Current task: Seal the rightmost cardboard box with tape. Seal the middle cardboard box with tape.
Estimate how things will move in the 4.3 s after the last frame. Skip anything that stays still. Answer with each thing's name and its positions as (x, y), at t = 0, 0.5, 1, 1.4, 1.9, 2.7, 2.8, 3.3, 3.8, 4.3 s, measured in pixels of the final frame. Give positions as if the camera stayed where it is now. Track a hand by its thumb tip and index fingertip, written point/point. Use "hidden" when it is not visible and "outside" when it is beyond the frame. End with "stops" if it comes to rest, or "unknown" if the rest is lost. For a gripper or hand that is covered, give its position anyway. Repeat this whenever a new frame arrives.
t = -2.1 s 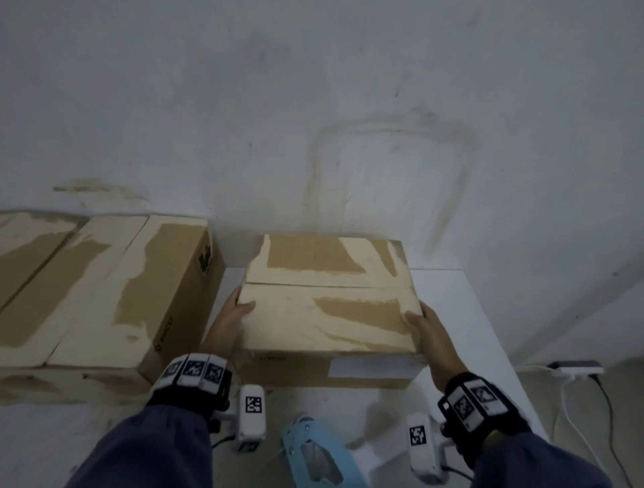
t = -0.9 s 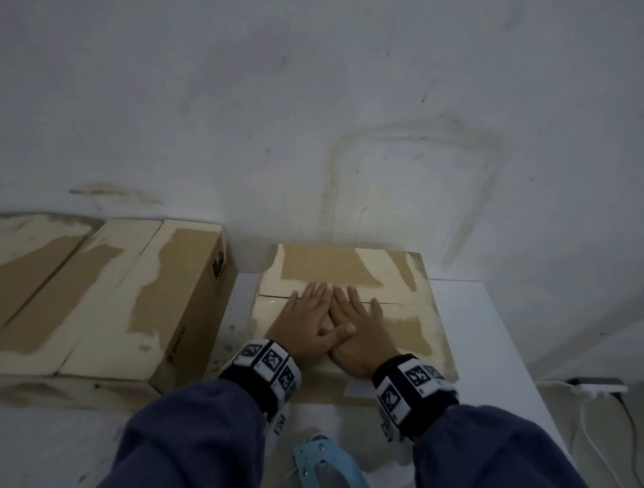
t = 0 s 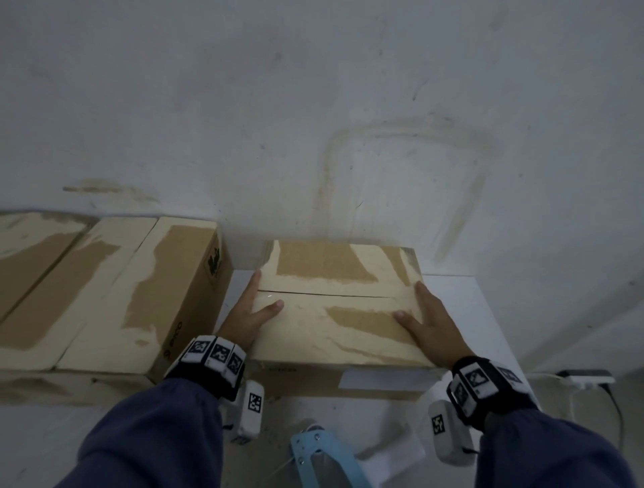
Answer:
cardboard box with white label: (339, 317) (343, 317) (429, 301) (434, 298) (442, 296) stops
cardboard box with black logo: (144, 309) (144, 309) (144, 309) (144, 309) (144, 309) (166, 311) (175, 314) (184, 339) (191, 360) (185, 365)
blue tape dispenser: (328, 461) (328, 461) (328, 461) (328, 461) (328, 461) (328, 461) (328, 461) (328, 461) (329, 455) (358, 393)
left hand: (281, 300)/(260, 272) (320, 377)/(302, 296) (413, 351)/(419, 296) (426, 344)/(429, 290) (308, 329)/(306, 290) (115, 394)/(134, 316) (140, 401)/(153, 326) (200, 433)/(188, 359) (248, 442)/(219, 374) (255, 437)/(223, 371)
right hand: (396, 312)/(417, 285) (348, 388)/(358, 315) (450, 354)/(454, 299) (463, 343)/(464, 290) (327, 351)/(324, 314) (176, 370)/(162, 339) (195, 371)/(180, 344) (304, 417)/(284, 373) outside/(361, 450) outside/(392, 480)

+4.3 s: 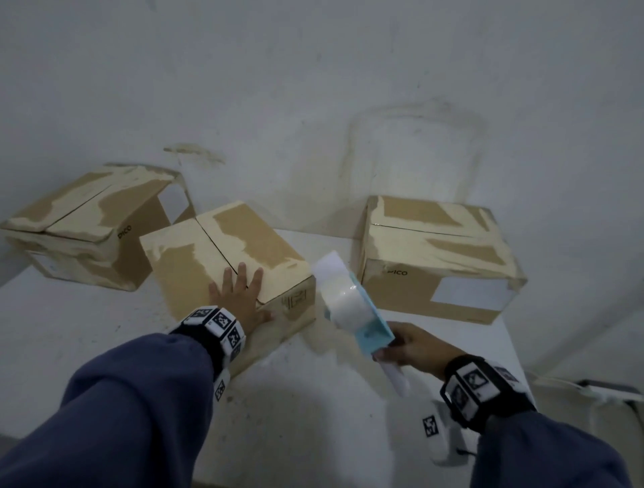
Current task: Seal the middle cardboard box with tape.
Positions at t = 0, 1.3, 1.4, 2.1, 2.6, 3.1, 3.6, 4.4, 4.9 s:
cardboard box with black logo: (229, 280) (194, 228) stops
blue tape dispenser: (354, 310) (303, 212) (302, 211) (292, 215) (293, 242) (292, 244) (271, 235) (290, 252) (273, 235)
left hand: (274, 312)/(257, 267) (238, 196)/(262, 227) (237, 196)/(259, 226) (218, 204)/(221, 209) (234, 233)/(229, 238) (237, 232)/(248, 230) (228, 236)/(232, 242) (221, 217)/(229, 217) (235, 243)/(218, 215)
right hand: (373, 358)/(365, 346) (279, 242)/(287, 243) (277, 241)/(283, 242) (260, 240)/(262, 239) (264, 264)/(267, 268) (264, 264)/(270, 273) (249, 253)/(251, 252) (268, 271)/(266, 270) (254, 256)/(261, 256)

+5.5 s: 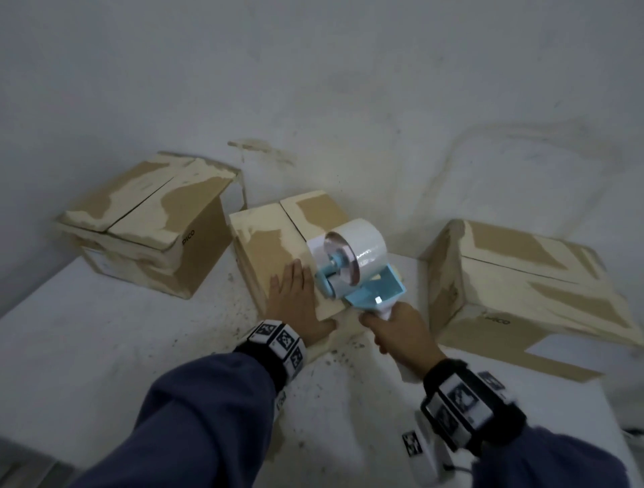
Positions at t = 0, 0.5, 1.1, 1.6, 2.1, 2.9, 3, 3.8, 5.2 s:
cardboard box with black logo: (305, 270) (305, 270) (305, 270) (305, 270) (305, 270) (326, 276) (333, 286) (327, 276) (327, 276)
blue tape dispenser: (357, 269) (378, 280) (398, 316) (409, 327) (400, 330) (437, 297) (433, 283) (321, 237) (317, 285)
left hand: (339, 319)/(305, 265) (333, 322)/(338, 257) (334, 322)/(345, 275) (345, 304)/(345, 273) (355, 300)/(349, 267) (366, 318)/(354, 277) (346, 336)/(352, 290) (272, 231)/(284, 249) (249, 262)/(244, 275)
right hand: (363, 319)/(367, 327) (380, 341)/(380, 329) (396, 370)/(396, 357) (405, 386)/(409, 376) (398, 389)/(404, 382) (430, 355)/(439, 350) (425, 341)/(435, 339) (318, 296)/(325, 289) (306, 321)/(316, 312)

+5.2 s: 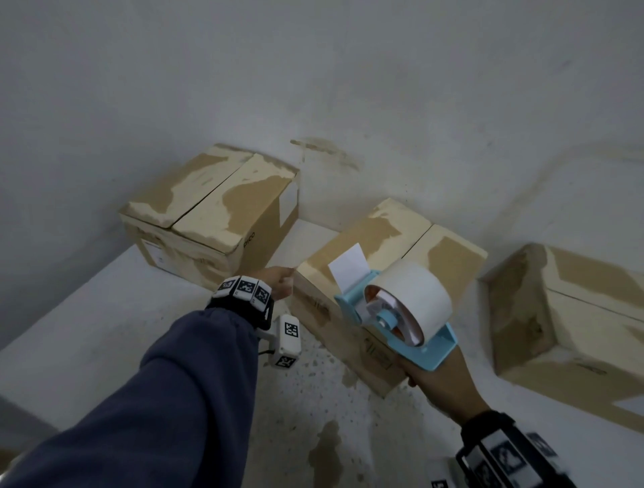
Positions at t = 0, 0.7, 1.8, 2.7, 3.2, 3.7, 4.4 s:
cardboard box with black logo: (387, 290) (387, 290) (387, 290) (387, 290) (387, 290) (392, 288) (367, 306)
blue tape dispenser: (401, 314) (396, 309) (494, 385) (514, 404) (487, 398) (489, 395) (518, 292)
left hand: (315, 274)/(307, 287) (336, 299)/(334, 263) (396, 343)/(378, 294) (416, 359)/(377, 293) (416, 360)/(401, 321) (409, 387)/(382, 363) (308, 344)/(317, 323)
right hand: (392, 355)/(395, 342) (393, 356)/(396, 345) (506, 450)/(515, 440) (526, 473)/(534, 465) (499, 458)/(508, 452) (488, 456)/(510, 463) (492, 353)/(508, 356)

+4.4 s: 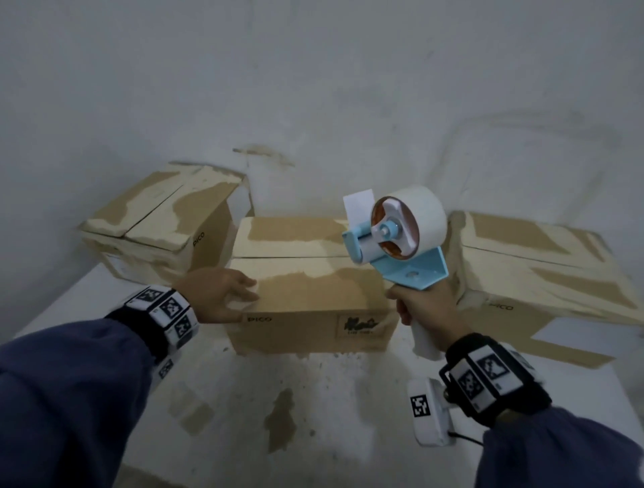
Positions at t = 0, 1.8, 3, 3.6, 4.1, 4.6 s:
cardboard box with black logo: (312, 284) (310, 263) stops
blue tape dispenser: (402, 239) (430, 273) hidden hidden (416, 260) (409, 246)
left hand: (246, 314)/(257, 298) (368, 182)/(367, 186) unknown
right hand: (391, 295)/(399, 292) (392, 307)/(403, 312) unknown

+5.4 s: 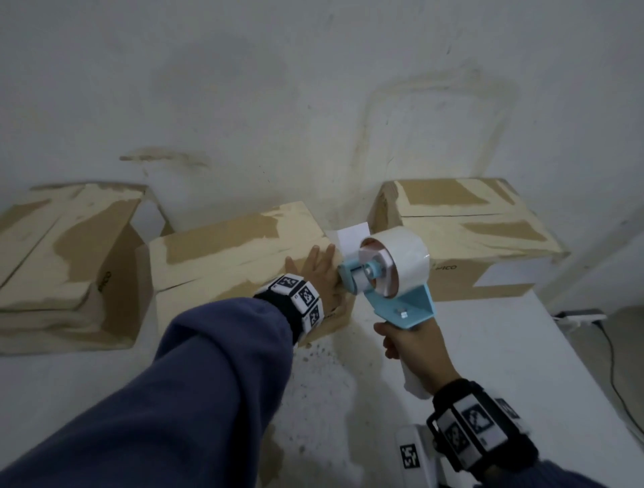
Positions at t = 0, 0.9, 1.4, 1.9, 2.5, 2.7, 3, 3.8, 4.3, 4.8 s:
blue tape dispenser: (390, 276) (411, 310) (401, 305) (407, 304) (412, 298) (408, 294) (408, 300) (407, 310) (326, 391) (280, 402)
left hand: (346, 295)/(344, 258) (355, 280)/(346, 251) (351, 283)/(346, 249) (357, 283)/(346, 250) (361, 285)/(347, 253) (360, 284)/(348, 251) (356, 285)/(347, 251) (353, 285)/(339, 244) (313, 318)/(308, 255) (252, 331)/(253, 266)
right hand: (378, 329)/(384, 317) (401, 371)/(403, 358) (390, 363)/(405, 358) (391, 364)/(399, 358) (404, 361)/(412, 353) (404, 358)/(414, 349) (409, 360)/(415, 355) (409, 361)/(419, 356) (362, 397)/(356, 378) (327, 395)/(300, 378)

